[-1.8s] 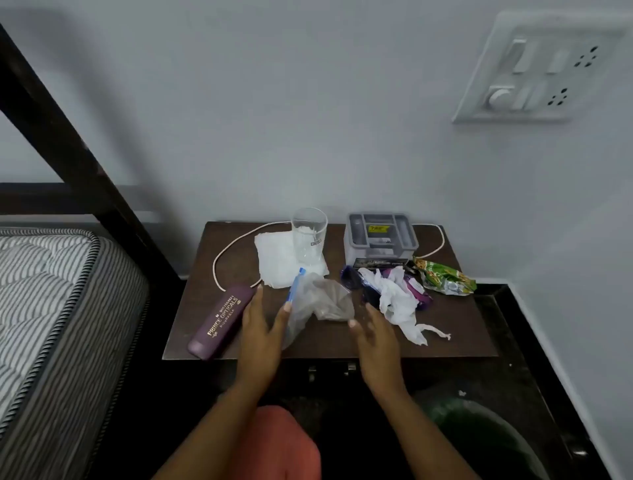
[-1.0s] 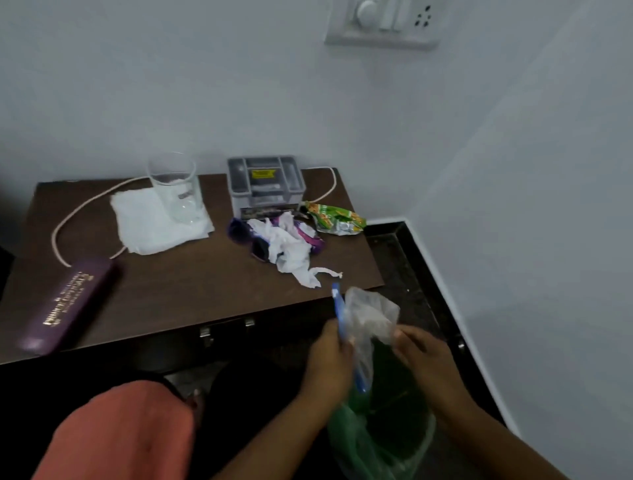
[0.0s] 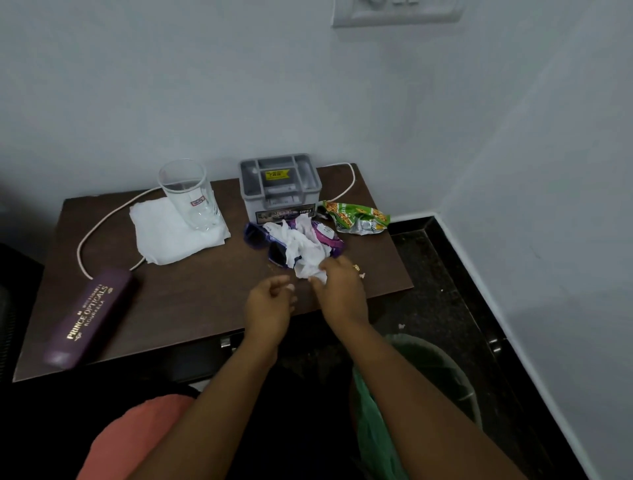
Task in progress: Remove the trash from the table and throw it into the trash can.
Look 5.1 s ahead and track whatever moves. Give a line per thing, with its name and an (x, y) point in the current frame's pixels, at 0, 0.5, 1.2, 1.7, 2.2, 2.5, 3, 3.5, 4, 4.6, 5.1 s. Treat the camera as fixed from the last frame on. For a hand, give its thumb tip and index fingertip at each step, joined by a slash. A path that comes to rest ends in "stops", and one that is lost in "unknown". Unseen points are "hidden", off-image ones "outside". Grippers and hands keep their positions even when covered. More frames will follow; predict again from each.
large crumpled white tissue: (308, 249) (294, 262) (282, 284) (259, 289) (253, 275) (336, 295) (419, 421) (404, 421) stops
small crumpled white tissue scrap: (275, 232) (275, 232) (275, 232) (277, 235) (274, 229) (345, 277) hidden hidden hidden hidden hidden
purple snack wrapper: (325, 236) (325, 236) (325, 236) (325, 236) (325, 236) (325, 236) (325, 236) (315, 234) (369, 278) (381, 403) (381, 403)
left hand: (290, 284)/(291, 278) (304, 273)/(311, 274) (253, 287)/(264, 277) (251, 285)/(257, 276) (245, 274)/(253, 262) (339, 292)/(352, 283) (418, 406)/(401, 379) (313, 267)/(300, 254) (357, 275)/(338, 256) (393, 350)/(377, 331) (335, 219)/(319, 219)
right hand: (314, 274)/(320, 267) (316, 282)/(309, 280) (306, 274)/(293, 264) (290, 238)/(275, 219) (286, 233)/(282, 229) (347, 291)/(338, 271) (429, 402)/(413, 385) (322, 254)/(326, 226) (387, 304)/(385, 288) (417, 377)/(427, 355) (361, 229)/(361, 207)

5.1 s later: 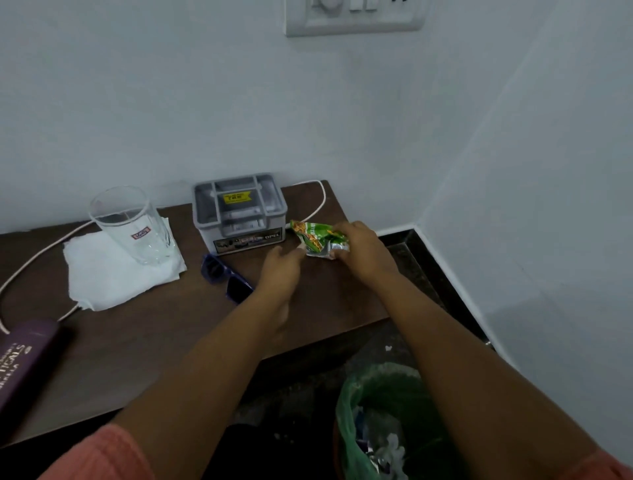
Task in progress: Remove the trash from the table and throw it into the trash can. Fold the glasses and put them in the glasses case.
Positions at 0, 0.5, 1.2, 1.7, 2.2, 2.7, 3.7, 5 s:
green snack wrapper: (321, 240) (380, 318) (405, 472) hidden hidden hidden hidden hidden
blue sunglasses: (226, 277) (226, 277) (226, 277) (226, 277) (215, 294) (140, 335) (223, 307) (223, 307)
purple glasses case: (18, 364) (18, 364) (18, 364) (18, 364) (18, 364) (18, 364) (18, 364) (108, 362)
left hand: (303, 244)/(287, 244) (353, 305)/(359, 302) (348, 350)/(353, 330) (189, 271)/(185, 242) (165, 299)/(175, 280) (94, 365)/(96, 342) (136, 329)/(127, 299) (84, 403)/(76, 347)
right hand: (334, 253)/(333, 228) (401, 333)/(395, 309) (401, 403)/(399, 377) (237, 315)/(250, 262) (246, 314)/(233, 286) (189, 330)/(177, 298) (246, 302)/(250, 263) (161, 351)/(153, 328)

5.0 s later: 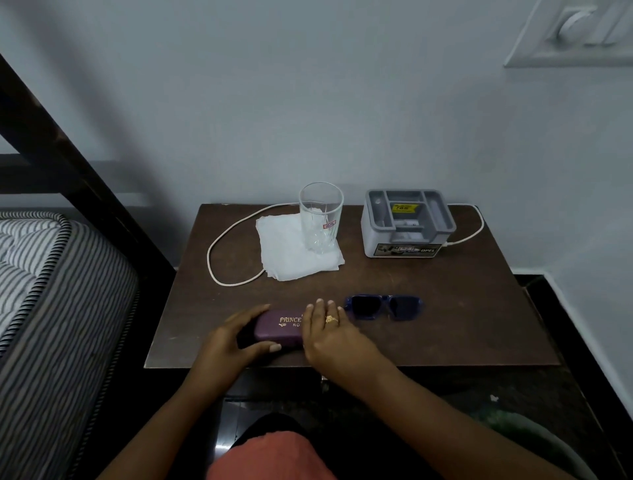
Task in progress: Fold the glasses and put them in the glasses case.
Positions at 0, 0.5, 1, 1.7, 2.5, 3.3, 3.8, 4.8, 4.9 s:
blue sunglasses: (385, 306) (385, 306) (385, 306) (385, 306) (407, 311) (308, 292) (300, 320) (294, 323) (294, 323)
left hand: (282, 354)/(280, 306) (268, 358)/(251, 305) (277, 360)/(266, 303) (352, 315)/(351, 284) (375, 328)/(379, 286) (264, 293)/(269, 264) (262, 325)/(260, 297) (243, 325)/(229, 296) (238, 322)/(222, 301)
right hand: (325, 329)/(320, 308) (331, 320)/(335, 299) (346, 347)/(334, 320) (431, 310)/(436, 302) (440, 311)/(441, 296) (350, 294)/(351, 285) (338, 312)/(340, 302) (337, 312)/(339, 300) (344, 307)/(347, 291)

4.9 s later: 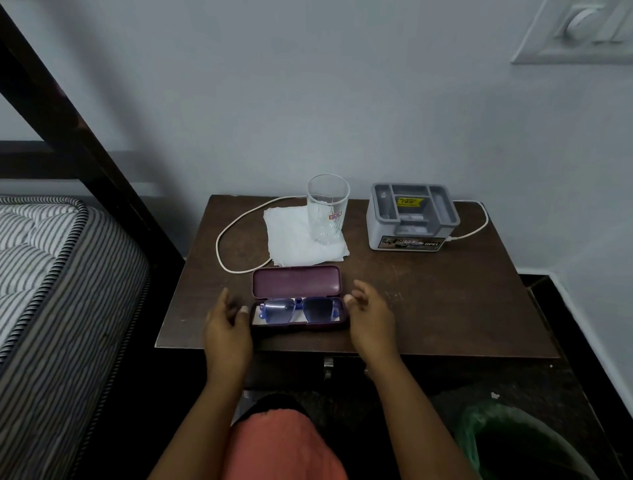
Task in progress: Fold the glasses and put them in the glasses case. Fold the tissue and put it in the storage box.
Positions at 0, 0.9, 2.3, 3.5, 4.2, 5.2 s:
purple glasses case: (299, 300) (310, 304) (262, 300) (252, 291) stops
clear drinking glass: (327, 209) (327, 209) (327, 209) (326, 205) (239, 209) (237, 216)
left hand: (245, 307)/(229, 287) (254, 301)/(266, 292) (232, 304)/(213, 288) (344, 225)/(317, 208) (250, 238)/(245, 218) (265, 271)/(277, 261)
right hand: (348, 296)/(351, 281) (358, 293)/(347, 285) (300, 300)/(309, 284) (325, 235)/(331, 211) (238, 241)/(253, 218) (304, 261)/(303, 252)

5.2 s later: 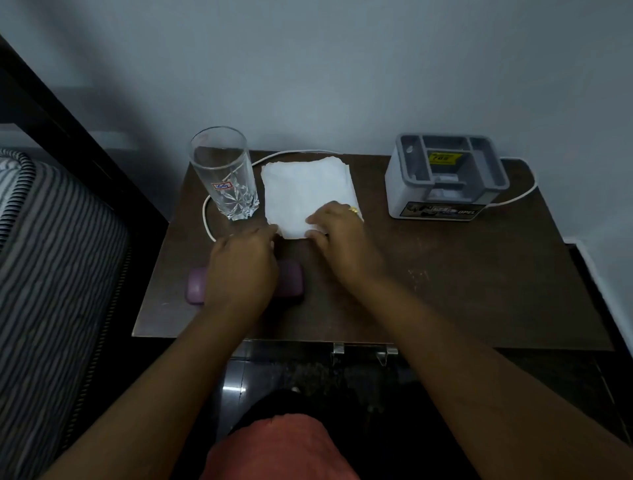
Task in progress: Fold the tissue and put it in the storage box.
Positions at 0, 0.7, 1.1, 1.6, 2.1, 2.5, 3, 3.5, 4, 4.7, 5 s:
white tissue sheet: (309, 196) (309, 196) (309, 196) (308, 193) (310, 193) (303, 162) (407, 215) (383, 327) (376, 316) (373, 311) (374, 326)
left hand: (263, 245)/(277, 231) (250, 253)/(276, 224) (240, 245)/(265, 221) (237, 247)/(264, 217) (262, 224)/(275, 209) (320, 164)/(326, 174) (366, 191)/(390, 198) (340, 296)/(339, 287) (325, 276)/(319, 311) (333, 298)/(338, 288) (322, 297)/(337, 294)
right hand: (310, 231)/(309, 220) (314, 198)/(313, 185) (274, 225)/(281, 223) (285, 211)/(286, 224) (294, 196)/(299, 201) (318, 197)/(311, 182) (473, 220)/(383, 230) (393, 277)/(377, 276) (397, 280)/(393, 289) (400, 298)/(401, 286) (408, 297)/(400, 299)

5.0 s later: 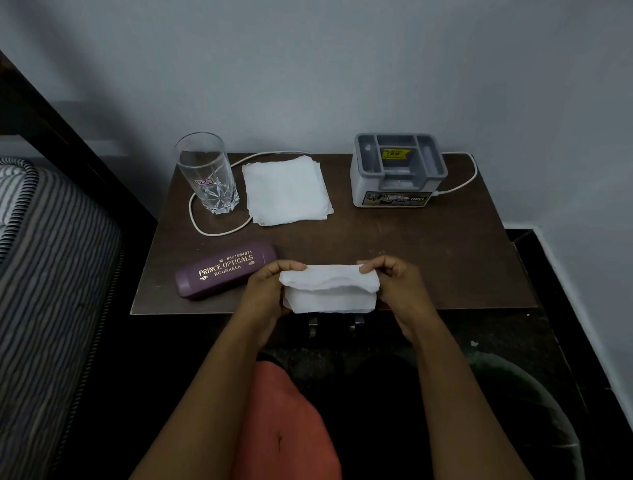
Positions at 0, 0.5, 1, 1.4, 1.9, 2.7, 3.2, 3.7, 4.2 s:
white tissue sheet: (330, 287) (330, 288) (335, 280) (401, 180) (413, 101) (401, 124) stops
left hand: (294, 274)/(305, 269) (299, 249)/(313, 261) (321, 270)/(318, 253) (391, 172)/(387, 174) (407, 91)/(410, 97) (384, 119)/(381, 118) (290, 186)/(293, 170) (227, 238)/(225, 225) (235, 235)/(236, 220)
right hand: (367, 271)/(358, 272) (365, 270)/(363, 271) (352, 258)/(361, 226) (388, 211)/(394, 166) (395, 126)/(414, 117) (399, 125)/(401, 123) (364, 145)/(365, 144) (259, 218)/(265, 204) (270, 198)/(272, 201)

